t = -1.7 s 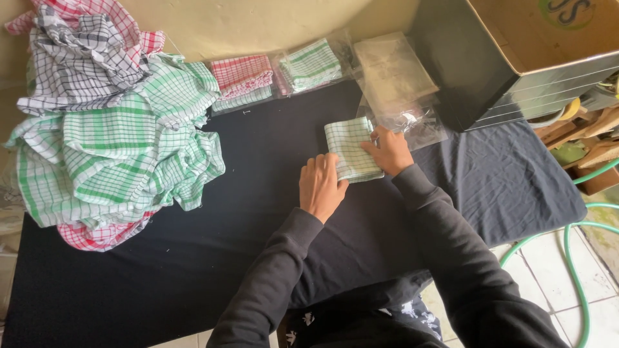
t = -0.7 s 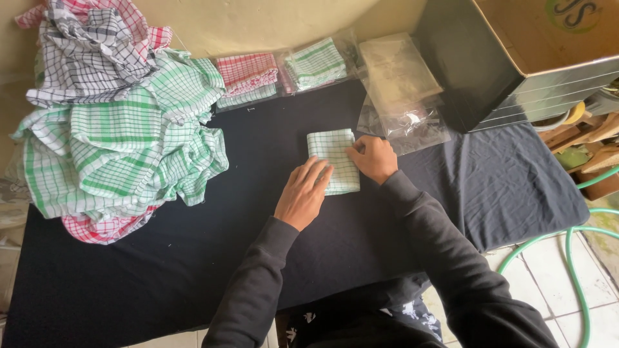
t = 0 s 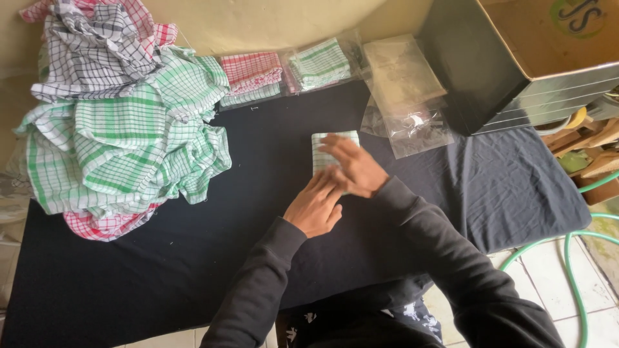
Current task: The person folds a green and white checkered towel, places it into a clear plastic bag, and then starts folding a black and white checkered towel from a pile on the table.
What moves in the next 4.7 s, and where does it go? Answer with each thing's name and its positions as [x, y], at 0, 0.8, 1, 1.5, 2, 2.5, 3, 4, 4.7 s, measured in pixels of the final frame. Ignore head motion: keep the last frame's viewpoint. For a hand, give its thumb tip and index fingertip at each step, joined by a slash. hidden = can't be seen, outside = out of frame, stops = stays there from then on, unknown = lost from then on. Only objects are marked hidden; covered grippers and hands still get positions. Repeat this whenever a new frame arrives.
clear plastic bag: [404, 81] [404, 84] [403, 85] [395, 81] [348, 112] [320, 94] [286, 110] [280, 145] [291, 143]
left hand: [340, 206]/[346, 180] [334, 192]/[341, 174] [334, 190]/[339, 174] [314, 162]/[321, 146] [321, 125]/[316, 130] [322, 131]/[319, 137] [288, 123]/[292, 114] [257, 131]/[252, 112] [260, 132]/[262, 108]
right hand: [332, 168]/[319, 147] [388, 114]/[399, 90] [395, 118]/[404, 103] [403, 118]/[410, 65] [367, 108]/[369, 92] [329, 136]/[335, 116] [330, 145]/[330, 143] [331, 186]/[294, 156] [318, 172]/[291, 153]

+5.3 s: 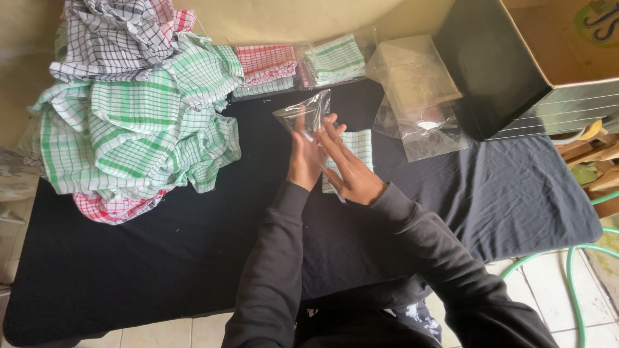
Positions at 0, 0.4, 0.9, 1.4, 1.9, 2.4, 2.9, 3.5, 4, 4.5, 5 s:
green and white checkered towel: [347, 160] [347, 160] [347, 160] [348, 160] [346, 160] [341, 167] [338, 161] [331, 172] [333, 176] [339, 165] [337, 162]
clear plastic bag: [311, 133] [281, 131] [277, 131] [278, 130] [276, 131] [274, 130] [281, 123] [291, 113] [307, 110] [310, 107] [303, 99]
left hand: [289, 131]/[299, 106] [272, 122]/[256, 102] [263, 121]/[227, 102] [270, 122]/[228, 102] [270, 123]/[225, 103] [261, 124]/[226, 105] [246, 130]/[268, 101] [291, 113]/[281, 108] [292, 149]/[312, 133] [336, 137]/[333, 114] [324, 143]/[319, 112]
right hand: [326, 167]/[316, 130] [346, 156]/[326, 158] [356, 148]/[377, 146] [350, 152]/[371, 133] [346, 151]/[355, 142] [337, 143]/[340, 152] [354, 124]/[341, 134] [337, 138]/[328, 144] [336, 141]/[326, 152] [346, 130]/[337, 135] [351, 134]/[343, 144]

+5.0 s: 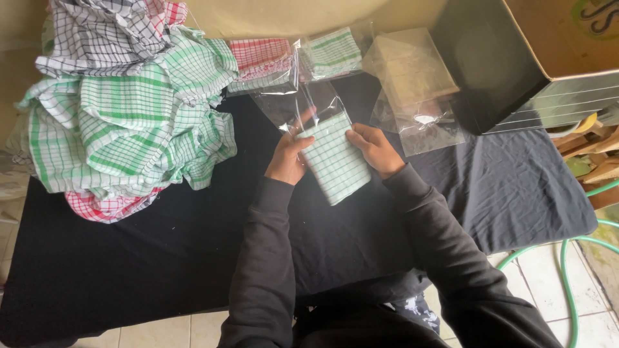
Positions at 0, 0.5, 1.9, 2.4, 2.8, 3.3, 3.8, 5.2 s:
green and white checkered towel: [334, 159] [331, 150] [315, 124] [304, 133] [299, 137] [293, 133] [305, 131] [304, 141]
clear plastic bag: [298, 95] [284, 100] [282, 105] [279, 119] [286, 128] [283, 124] [299, 121] [299, 131]
left hand: [320, 140]/[315, 107] [308, 139]/[302, 110] [250, 122]/[301, 104] [274, 122]/[300, 105] [268, 123]/[295, 109] [251, 129]/[281, 114] [278, 119]/[302, 115] [289, 114]/[297, 103]
right hand: [347, 130]/[340, 140] [344, 138]/[343, 148] [344, 131]/[348, 129] [331, 138]/[341, 135] [339, 142]/[338, 133] [310, 179]/[299, 145] [321, 168]/[300, 141] [317, 163]/[305, 134]

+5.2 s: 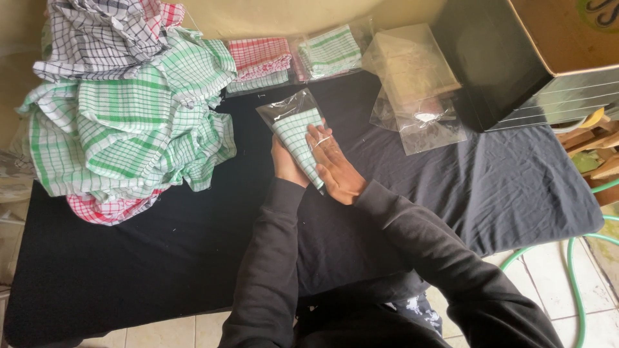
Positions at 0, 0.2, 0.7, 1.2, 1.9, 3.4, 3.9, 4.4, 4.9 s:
green and white checkered towel: [303, 142] [300, 145] [290, 143] [296, 141] [295, 143] [295, 137] [305, 128] [326, 123] [336, 116]
clear plastic bag: [298, 132] [297, 138] [286, 138] [291, 135] [291, 140] [294, 139] [305, 130] [329, 127] [340, 120]
left hand: [287, 116]/[296, 105] [286, 116]/[295, 105] [274, 115]/[284, 104] [278, 117]/[287, 106] [269, 120]/[284, 109] [273, 118]/[297, 112] [290, 116]/[311, 116] [287, 117]/[293, 106] [312, 121]/[306, 106]
right hand: [317, 165]/[304, 135] [314, 166]/[303, 138] [330, 168]/[303, 149] [328, 175]/[303, 148] [332, 175]/[308, 148] [326, 160]/[308, 135] [338, 182]/[316, 130] [332, 135]/[331, 120] [346, 127]/[340, 118]

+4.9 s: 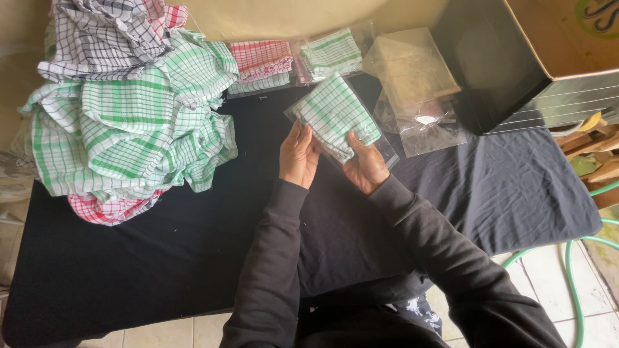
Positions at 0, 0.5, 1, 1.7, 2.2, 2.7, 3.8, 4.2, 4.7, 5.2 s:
green and white checkered towel: [337, 119] [340, 115] [326, 145] [308, 129] [335, 121] [340, 157] [353, 132] [356, 64] [330, 50] [327, 46]
clear plastic bag: [340, 123] [345, 120] [337, 146] [318, 126] [344, 116] [342, 144] [353, 120] [366, 52] [339, 50] [336, 48]
left hand: [313, 124]/[307, 109] [306, 126]/[311, 108] [295, 127]/[305, 128] [279, 135]/[284, 133] [314, 141]/[314, 127] [332, 138]/[329, 127] [290, 125]/[295, 113] [300, 128]/[304, 121] [303, 129]/[306, 123] [308, 133]/[311, 128]
right hand: [347, 130]/[341, 121] [351, 127]/[348, 118] [333, 149]/[330, 140] [396, 113]/[384, 106] [370, 119]/[362, 112] [363, 120]/[355, 128] [364, 119]/[361, 117] [374, 50]/[365, 49] [356, 69]/[356, 58] [339, 82]/[336, 71]

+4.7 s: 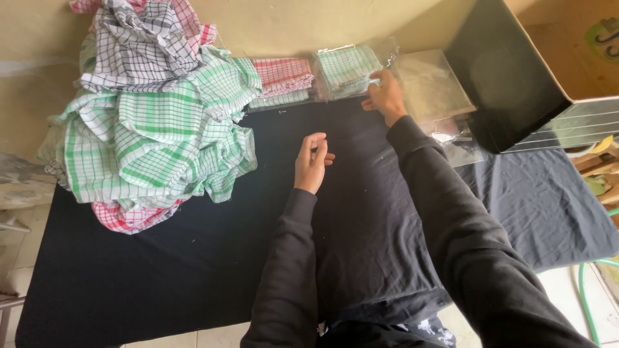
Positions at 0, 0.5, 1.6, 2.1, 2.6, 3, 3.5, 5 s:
black and white checkered towel: [139, 46] [139, 46] [138, 44] [101, 28] [199, 97] [331, 191] [349, 186] [349, 167]
left hand: [322, 142]/[324, 136] [326, 146]/[330, 142] [175, 59]/[140, 35] outside unknown
right hand: [372, 86]/[372, 75] [355, 98]/[353, 88] [360, 148]/[352, 139] [359, 148]/[351, 139] [360, 148]/[352, 139] [363, 141]/[353, 134] [370, 147]/[367, 153] [360, 145]/[364, 118]

